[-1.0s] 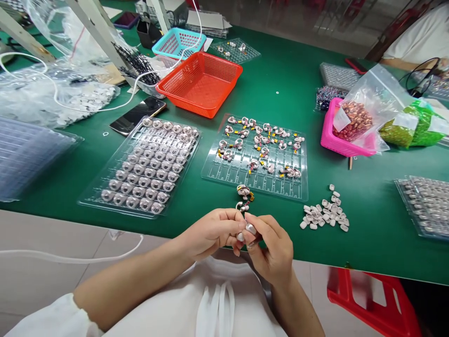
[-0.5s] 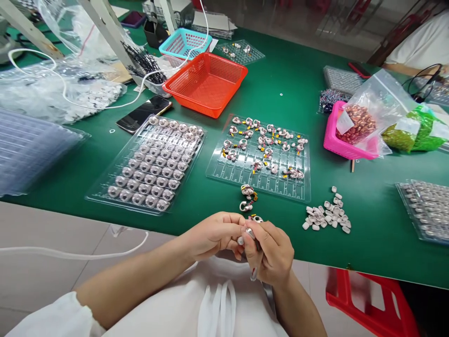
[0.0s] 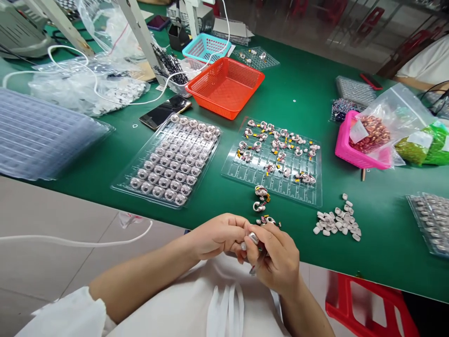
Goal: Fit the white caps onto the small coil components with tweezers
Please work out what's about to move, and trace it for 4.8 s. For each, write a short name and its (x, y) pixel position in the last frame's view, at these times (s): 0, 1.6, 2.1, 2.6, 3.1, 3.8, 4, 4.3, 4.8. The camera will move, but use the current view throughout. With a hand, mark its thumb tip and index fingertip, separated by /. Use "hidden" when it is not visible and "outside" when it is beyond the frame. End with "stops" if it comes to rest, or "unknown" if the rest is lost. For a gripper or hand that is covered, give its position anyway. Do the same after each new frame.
metal tweezers: (256, 264) (278, 243) (285, 217) (282, 225) (292, 216) (286, 237) (282, 240) (284, 245) (277, 230)
silver-white capped coil component: (251, 241) (198, 128) hidden hidden hidden hidden hidden hidden hidden
coil component with yellow tab: (269, 222) (269, 222) (268, 223) (269, 217) (278, 216) (271, 225) (267, 229) (262, 232) (263, 239)
left hand: (254, 240)/(250, 240) (194, 133)/(200, 136) (255, 220)/(262, 204) (261, 218)/(267, 216) (260, 211)/(264, 210) (272, 242)/(276, 221) (269, 238)/(272, 226) (264, 240)/(269, 231) (264, 243)/(273, 235)
right hand: (250, 239)/(247, 229) (268, 233)/(262, 226) (279, 217)/(274, 212) (273, 224)/(267, 212) (283, 214)/(280, 214) (265, 229)/(271, 220) (263, 234)/(268, 226) (263, 239)/(265, 233) (267, 239)/(263, 241)

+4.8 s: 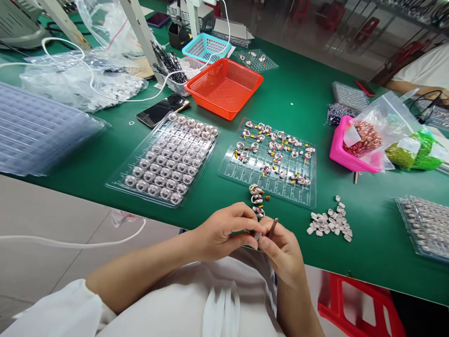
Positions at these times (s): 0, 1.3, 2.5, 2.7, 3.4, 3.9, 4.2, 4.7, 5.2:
metal tweezers: (272, 230) (287, 225) (278, 235) (283, 237) (284, 229) (284, 232) (282, 235) stops
coil component with yellow tab: (258, 239) (275, 226) (265, 225) (265, 226) (267, 226) (266, 228) (263, 230) (263, 225) (263, 223)
left hand: (259, 243)/(268, 235) (268, 218)/(271, 216) (265, 222)/(263, 221) (266, 227)/(265, 220) (269, 225)/(268, 220) (264, 224)/(267, 220) (260, 223)/(271, 223) (261, 220)/(266, 215) (263, 220)/(263, 217)
right hand: (262, 239)/(257, 241) (285, 224)/(275, 229) (271, 233)/(268, 222) (271, 233)/(268, 225) (270, 226)/(266, 223) (269, 229)/(265, 227) (267, 232)/(263, 232) (268, 229)/(263, 225) (266, 227)/(262, 224)

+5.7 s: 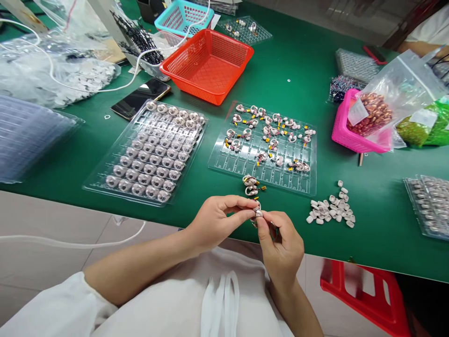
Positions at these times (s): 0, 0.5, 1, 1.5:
metal tweezers: (275, 230) (277, 222) (277, 218) (277, 216)

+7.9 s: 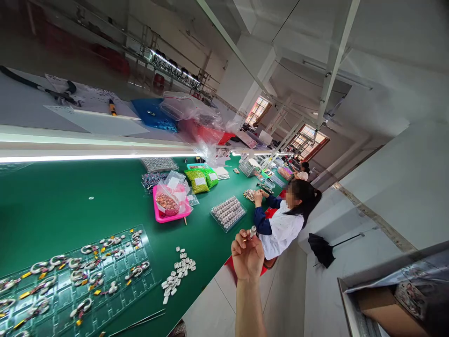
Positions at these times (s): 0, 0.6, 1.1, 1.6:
coil component with yellow tab: (252, 232) (245, 233) (201, 249) (170, 273)
right hand: (253, 231)/(247, 227) (246, 235)/(244, 235) (206, 249)/(207, 249) (171, 269)/(169, 271)

